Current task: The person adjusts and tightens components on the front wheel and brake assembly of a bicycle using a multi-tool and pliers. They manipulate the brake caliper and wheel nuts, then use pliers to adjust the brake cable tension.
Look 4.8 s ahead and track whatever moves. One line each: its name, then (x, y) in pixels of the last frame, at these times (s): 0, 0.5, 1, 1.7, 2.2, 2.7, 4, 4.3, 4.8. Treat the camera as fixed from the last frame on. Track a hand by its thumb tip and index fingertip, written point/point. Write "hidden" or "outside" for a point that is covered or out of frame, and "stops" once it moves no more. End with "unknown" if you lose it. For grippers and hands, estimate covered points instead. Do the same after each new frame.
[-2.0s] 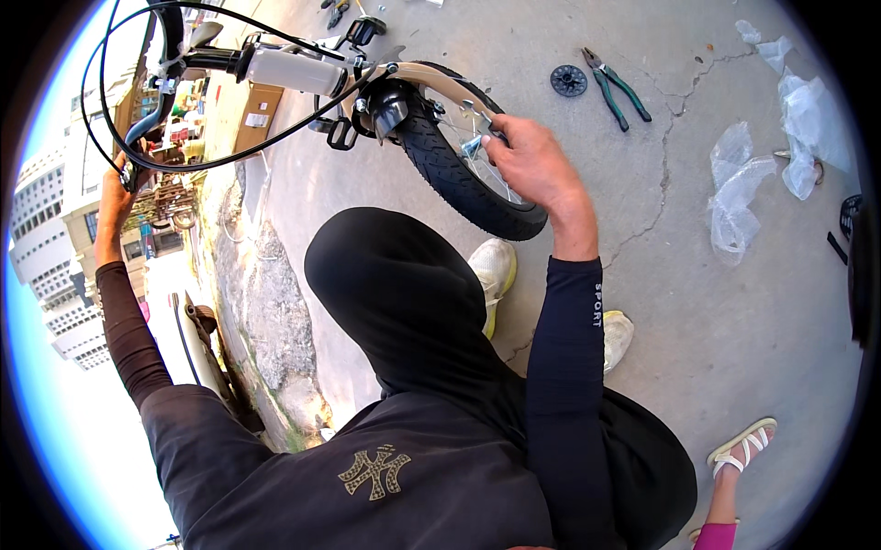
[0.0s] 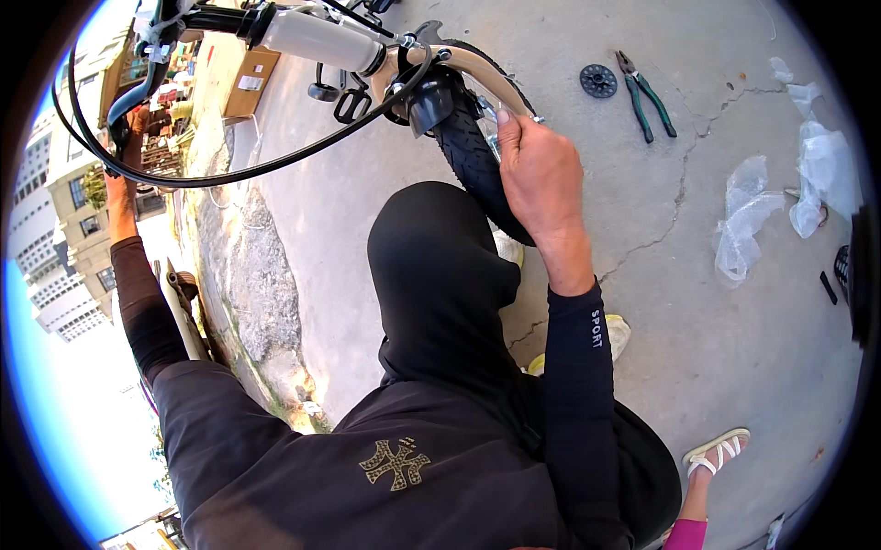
flat metal multi-wrench: (493, 113) (497, 115) (511, 82) (528, 84) hidden hidden (505, 98) stops
small white and beige bicycle: (326, 43) (316, 46) (328, 39) (334, 35) (336, 34) (336, 35) (304, 42) (298, 45) (291, 46)
left hand: (145, 121)/(142, 116) (144, 119)/(141, 114) (145, 128)/(144, 119) (144, 133)/(143, 117) (143, 131)/(144, 117) (142, 133)/(140, 117) (144, 127)/(137, 125) (136, 123)/(135, 116) (121, 136)/(122, 133)
right hand: (500, 115)/(510, 143) (495, 120)/(520, 131) (481, 91)/(484, 93) (500, 96)/(509, 110) (509, 149)/(511, 151) (527, 136)/(522, 129) (476, 120)/(470, 97) (475, 123)/(468, 100) (480, 118)/(473, 97)

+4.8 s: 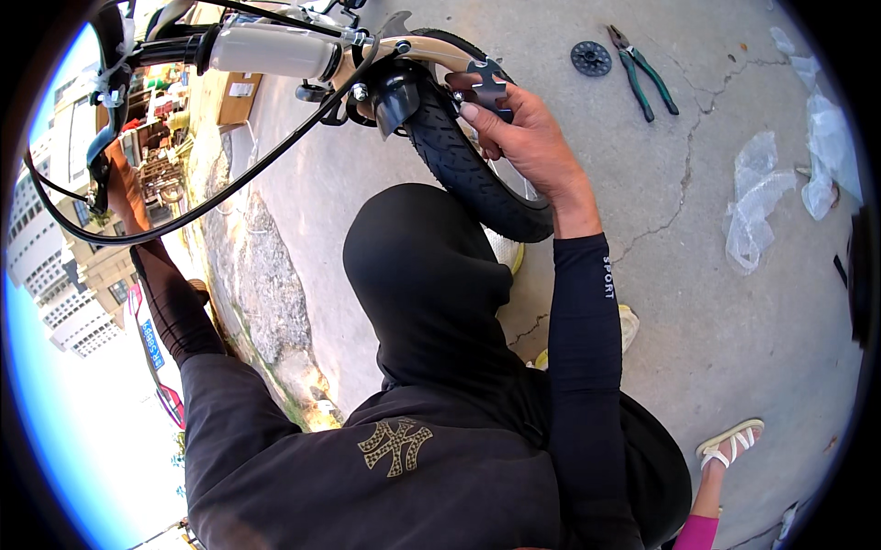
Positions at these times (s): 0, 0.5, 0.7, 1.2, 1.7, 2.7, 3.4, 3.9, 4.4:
flat metal multi-wrench: (489, 87) (494, 79) (495, 80) (497, 79) (502, 79) (476, 112) (472, 106) (476, 105) hidden
small white and beige bicycle: (274, 51) (278, 51) (278, 51) (275, 54) (263, 63) (279, 52) (285, 51) (302, 47) (314, 45)
left hand: (113, 159)/(113, 157) (117, 147)/(116, 143) (118, 144)/(117, 141) (117, 140)/(120, 143) (110, 143)/(119, 152) (118, 141)/(123, 141) (120, 144)/(111, 133) (127, 140)/(119, 134) (133, 133)/(128, 132)
right hand: (458, 109)/(449, 87) (462, 98)/(450, 88) (460, 98)/(451, 88) (457, 95)/(455, 96) (478, 99)/(479, 99) (499, 130)/(508, 132) (498, 127)/(499, 126) (506, 129)/(507, 135) (499, 124)/(510, 132)

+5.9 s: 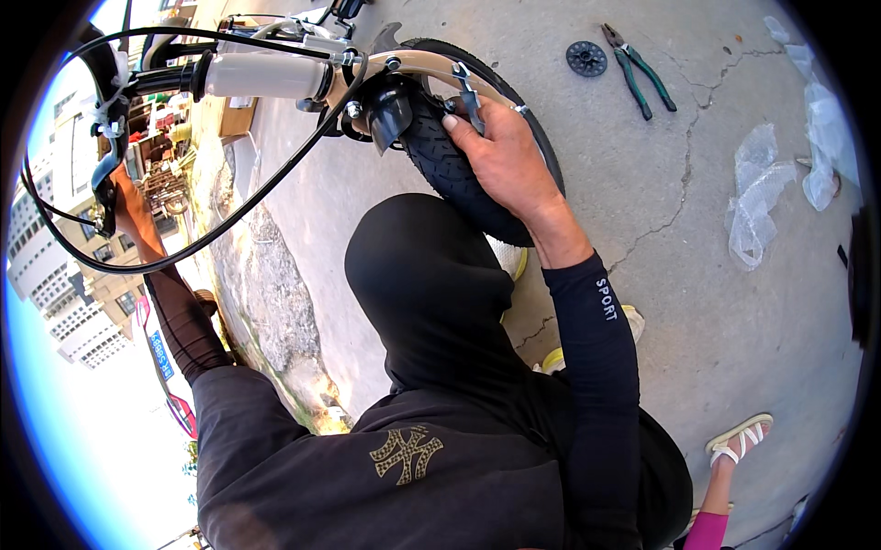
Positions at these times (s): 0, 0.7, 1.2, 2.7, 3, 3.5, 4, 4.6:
flat metal multi-wrench: (469, 99) (502, 114) (472, 112) (479, 110) (475, 111) (468, 107) (459, 106) (461, 115)
small white and beige bicycle: (268, 76) (285, 62) (285, 64) (299, 57) (282, 63) (278, 62) (268, 67) (268, 69)
left hand: (120, 164)/(128, 170) (126, 162)/(127, 164) (129, 165)/(128, 165) (130, 176)/(113, 184) (281, 203)/(269, 193) (384, 133)/(440, 92) (395, 146)/(433, 91) (405, 134)/(440, 94)
right hand: (446, 118)/(449, 120) (508, 126)/(521, 124) (497, 126)/(498, 123) (503, 128)/(505, 127) (502, 126)/(503, 122) (502, 121)/(501, 115) (490, 114)/(488, 109) (485, 136)/(484, 126)

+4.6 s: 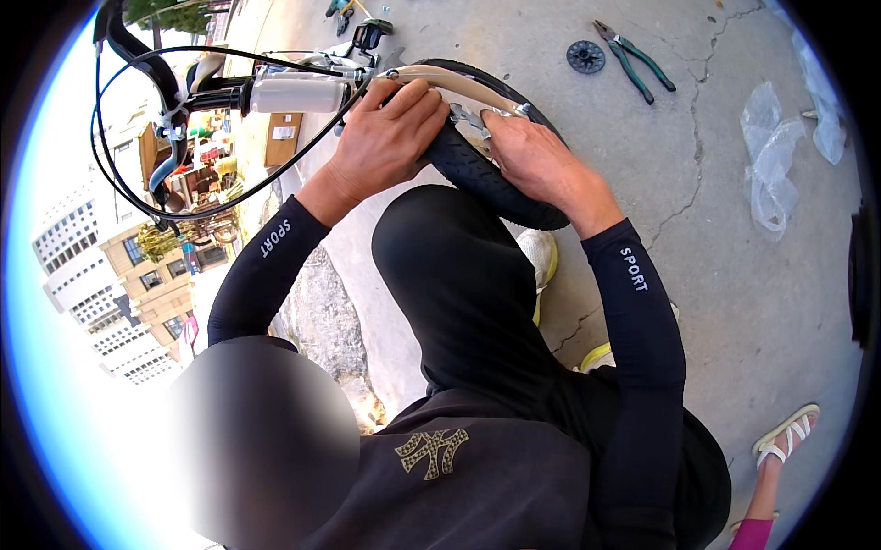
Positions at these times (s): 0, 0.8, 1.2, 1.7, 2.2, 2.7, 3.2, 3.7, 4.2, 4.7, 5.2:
left hand: (424, 141)/(447, 102) (437, 132)/(441, 117) (434, 135)/(444, 117) (435, 141)/(450, 120) stops
right hand: (497, 137)/(495, 128) (504, 134)/(507, 130) (504, 134)/(506, 131) (501, 125)/(497, 118) (502, 126)/(495, 117) (504, 134)/(502, 128) (500, 137)/(503, 132) (503, 119)/(514, 114) (498, 122)/(483, 97) (480, 126)/(474, 99) (477, 126)/(475, 103)

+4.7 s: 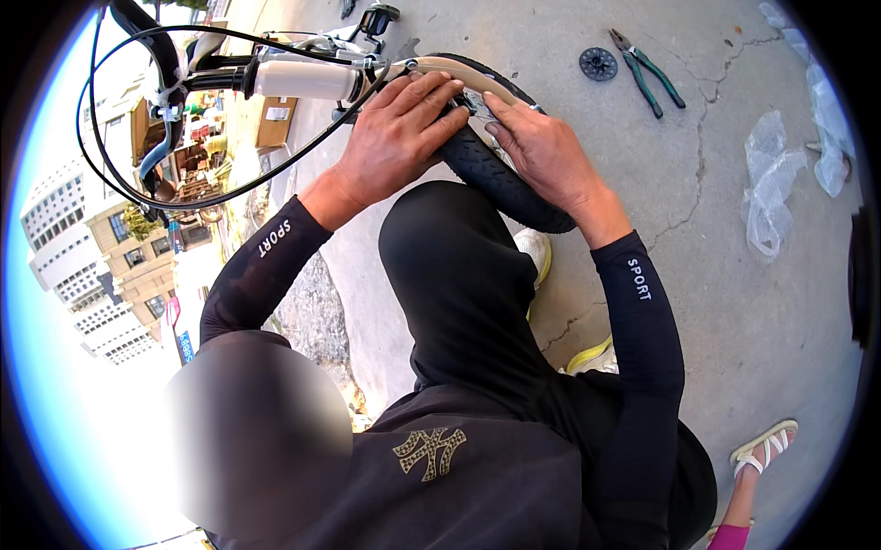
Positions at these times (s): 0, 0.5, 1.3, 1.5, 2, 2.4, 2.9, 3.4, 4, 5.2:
flat metal multi-wrench: (480, 106) (480, 106) (483, 107) (492, 109) (539, 30) (551, 53) (536, 70) (521, 66) (384, 148) (388, 181)
small white and beige bicycle: (308, 80) (308, 79) (309, 80) (313, 74) (311, 69) (313, 75) (351, 77) (345, 73) (262, 144) (282, 173)
left hand: (443, 140)/(464, 110) (443, 138)/(465, 113) (443, 136)/(464, 113) (445, 134)/(465, 107) (431, 144)/(463, 80) (402, 154)/(360, 135) (438, 88)/(421, 80) (411, 78)/(403, 78) (297, 169)/(298, 149) (358, 208)/(334, 211)
right hand: (490, 125)/(487, 96) (488, 124)/(488, 101) (488, 123)/(495, 114) (506, 121)/(510, 112) (537, 45)/(532, 59) (546, 62)/(543, 63) (530, 76)/(528, 79) (512, 70)/(504, 75) (381, 155)/(392, 157) (387, 186)/(390, 175)

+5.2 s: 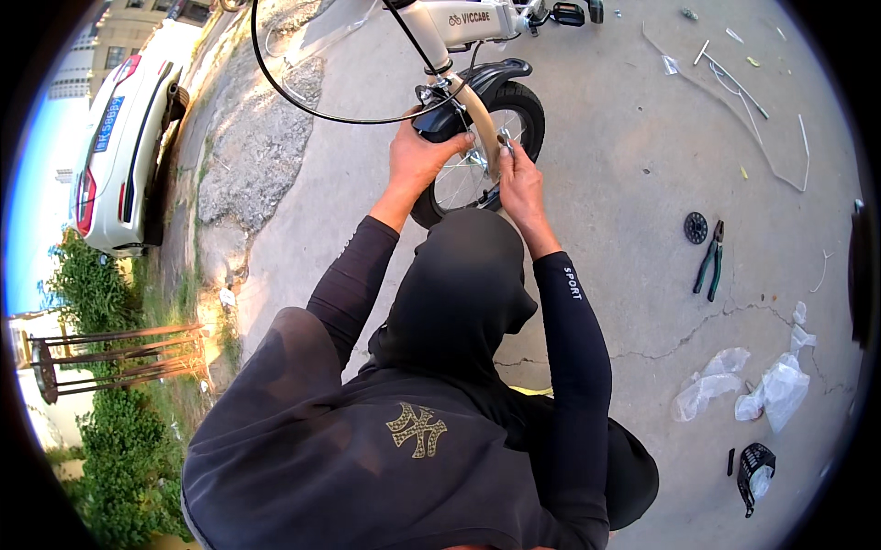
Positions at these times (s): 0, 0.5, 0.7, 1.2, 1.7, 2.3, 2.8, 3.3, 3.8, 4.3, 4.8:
flat metal multi-wrench: (507, 142) (508, 121) (490, 120) (473, 110) (484, 125) (509, 113) (486, 116) (481, 118) (504, 101) (487, 94) (493, 96)
left hand: (469, 139)/(426, 110) (467, 138)/(441, 125) stops
right hand: (506, 146)/(509, 137) (510, 135)/(518, 132) (501, 133)/(509, 128) (504, 123)/(506, 127) (492, 143)/(502, 139) (490, 110)/(493, 121) (504, 123)/(512, 124) (501, 127)/(500, 125) (477, 102)/(485, 120) (463, 100)/(474, 120) (467, 103)/(475, 122)

